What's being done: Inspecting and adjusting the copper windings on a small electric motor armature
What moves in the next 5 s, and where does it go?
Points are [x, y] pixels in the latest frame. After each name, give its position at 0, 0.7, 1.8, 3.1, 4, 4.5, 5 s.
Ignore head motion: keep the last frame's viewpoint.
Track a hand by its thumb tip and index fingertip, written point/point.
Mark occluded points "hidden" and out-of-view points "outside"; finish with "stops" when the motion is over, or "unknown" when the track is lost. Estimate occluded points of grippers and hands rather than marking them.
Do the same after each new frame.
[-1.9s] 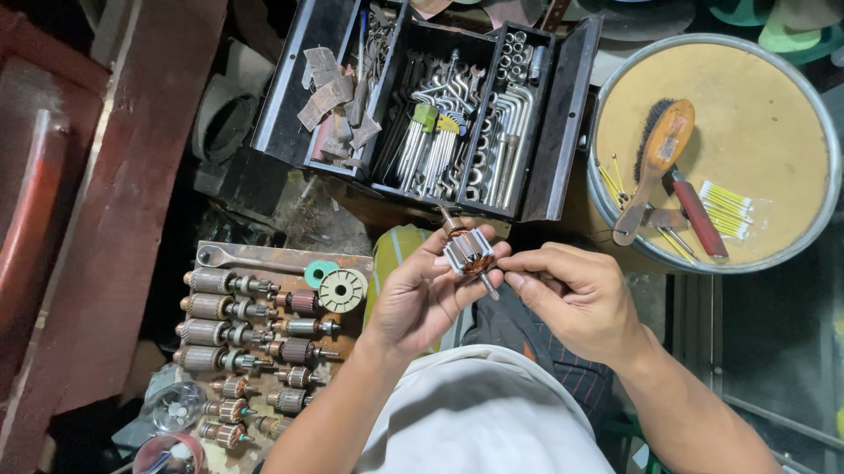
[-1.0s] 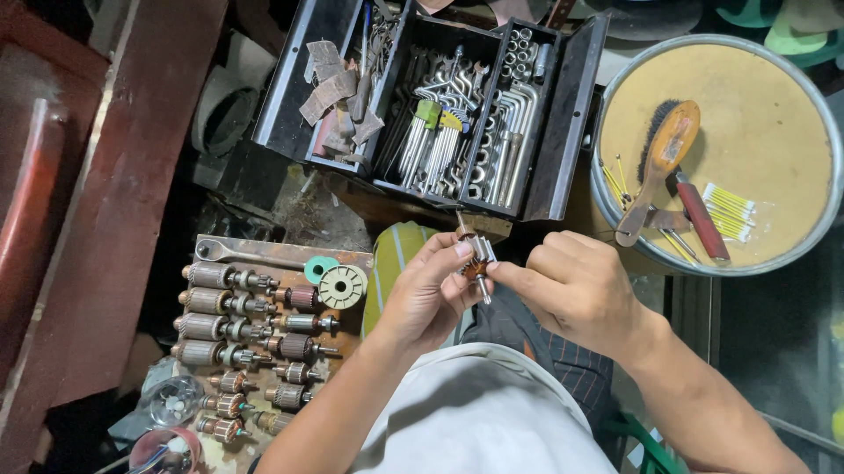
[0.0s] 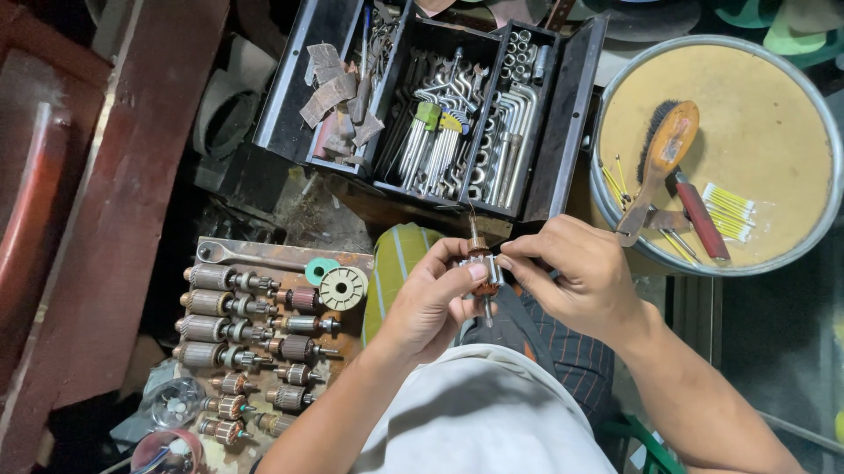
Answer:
small motor armature with copper windings: [483, 273] [480, 272] [471, 271] [469, 263] [473, 270] [477, 274] [480, 277]
left hand: [485, 269]/[478, 253] [478, 288]/[474, 242] [452, 284]/[467, 239] [459, 254]/[465, 250] [476, 258]/[466, 256] [483, 281]/[470, 257] [486, 295]/[471, 254]
right hand: [504, 248]/[501, 254] [498, 249]/[502, 246] [505, 266]/[502, 262] [505, 273]/[493, 281] [498, 257]/[493, 260] [496, 251]/[494, 257] [501, 252]/[501, 252]

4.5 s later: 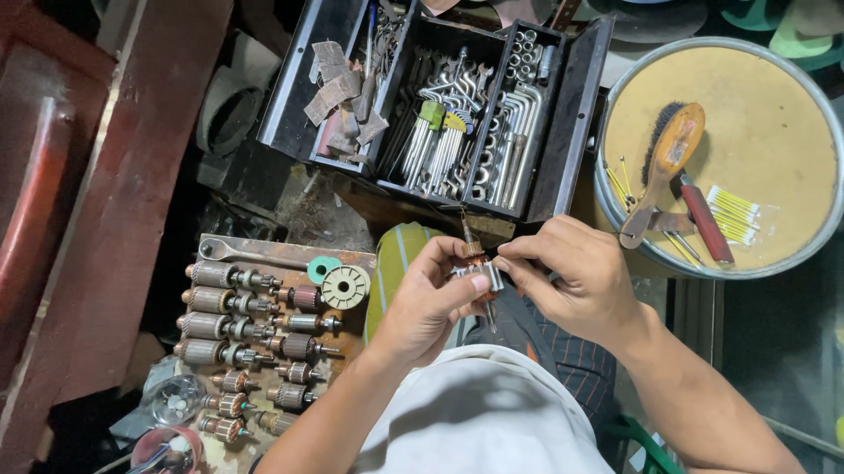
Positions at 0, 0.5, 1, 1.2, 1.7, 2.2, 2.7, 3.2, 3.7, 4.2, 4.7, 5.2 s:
small motor armature with copper windings: [480, 274] [483, 277] [487, 279] [488, 280] [484, 280] [471, 258] [470, 252] [472, 263] [474, 267] [478, 269] [481, 275] [487, 277]
left hand: [487, 280]/[473, 256] [489, 294]/[474, 253] [483, 299]/[481, 249] [480, 298]/[481, 250] [471, 294]/[478, 245] [449, 272]/[468, 230] [451, 265]/[471, 230] [462, 257]/[462, 249] [474, 258]/[465, 251] [479, 265]/[468, 255] [489, 284]/[470, 251] [485, 300]/[478, 253]
right hand: [500, 251]/[498, 256] [505, 252]/[505, 252] [516, 258]/[517, 256] [515, 257]/[518, 256] [515, 263]/[514, 260] [511, 273]/[503, 268] [508, 274]/[500, 274] [508, 275]/[491, 278] [503, 259]/[499, 260] [502, 257]/[499, 258] [504, 251]/[500, 253] [511, 252]/[513, 253]

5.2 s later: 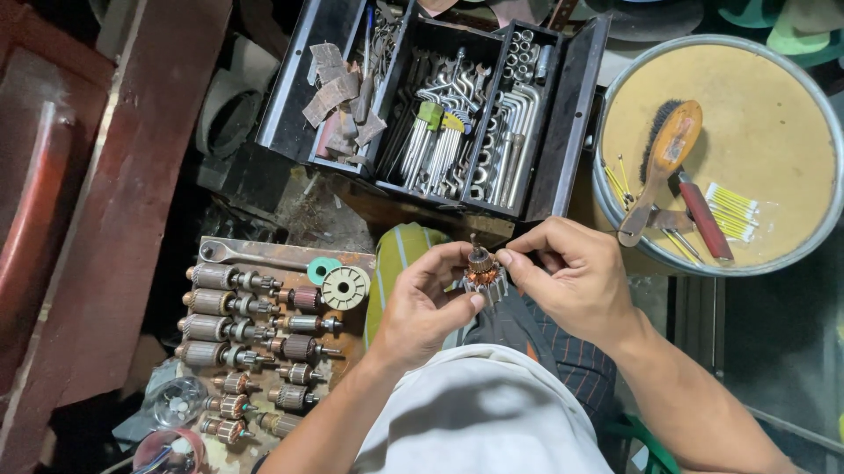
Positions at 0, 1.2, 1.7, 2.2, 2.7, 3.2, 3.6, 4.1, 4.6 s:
small motor armature with copper windings: [484, 278] [472, 270] [467, 261] [467, 255] [467, 266] [472, 267] [475, 269] [477, 277] [485, 279]
left hand: [482, 301]/[475, 253] [453, 286]/[463, 240] [446, 274]/[466, 230] [448, 268]/[467, 230] [462, 260]/[455, 249] [470, 260]/[458, 252] [475, 266]/[463, 255] [489, 288]/[471, 252] [476, 298]/[472, 251]
right hand: [507, 253]/[509, 254] [511, 267]/[504, 266] [504, 276]/[497, 275] [505, 274]/[494, 273] [496, 281]/[492, 282] [498, 258]/[494, 259] [500, 254]/[495, 257] [497, 250]/[495, 254] [506, 254]/[507, 255]

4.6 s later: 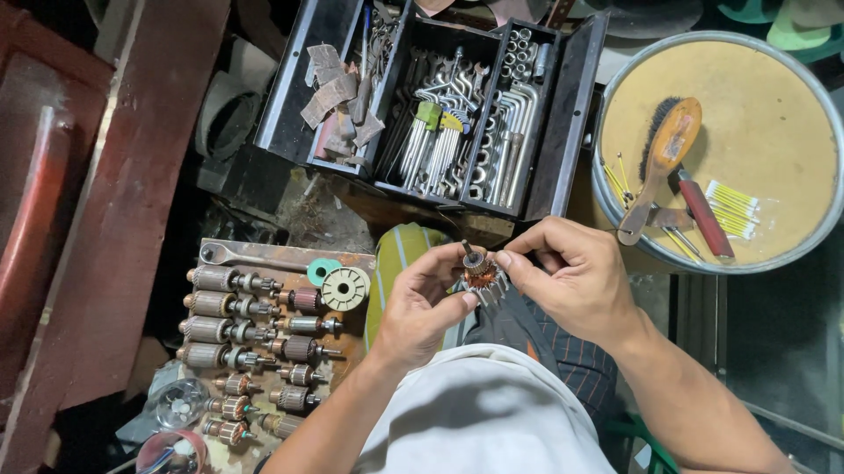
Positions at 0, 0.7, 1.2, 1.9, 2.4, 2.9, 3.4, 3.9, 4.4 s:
small motor armature with copper windings: [484, 279] [481, 282] [468, 265] [466, 257] [470, 267] [474, 271] [477, 277] [484, 281] [484, 283]
left hand: [475, 298]/[472, 252] [465, 296]/[471, 250] [444, 277]/[466, 235] [448, 258]/[458, 239] [468, 260]/[459, 251] [474, 266]/[461, 256] [492, 290]/[470, 254] [480, 300]/[474, 255] [475, 304]/[469, 254]
right hand: [505, 254]/[506, 255] [510, 263]/[509, 263] [506, 273]/[499, 271] [500, 276]/[492, 281] [500, 264]/[496, 268] [500, 256]/[495, 262] [497, 248]/[499, 254] [505, 252]/[507, 253] [507, 255]/[509, 260]

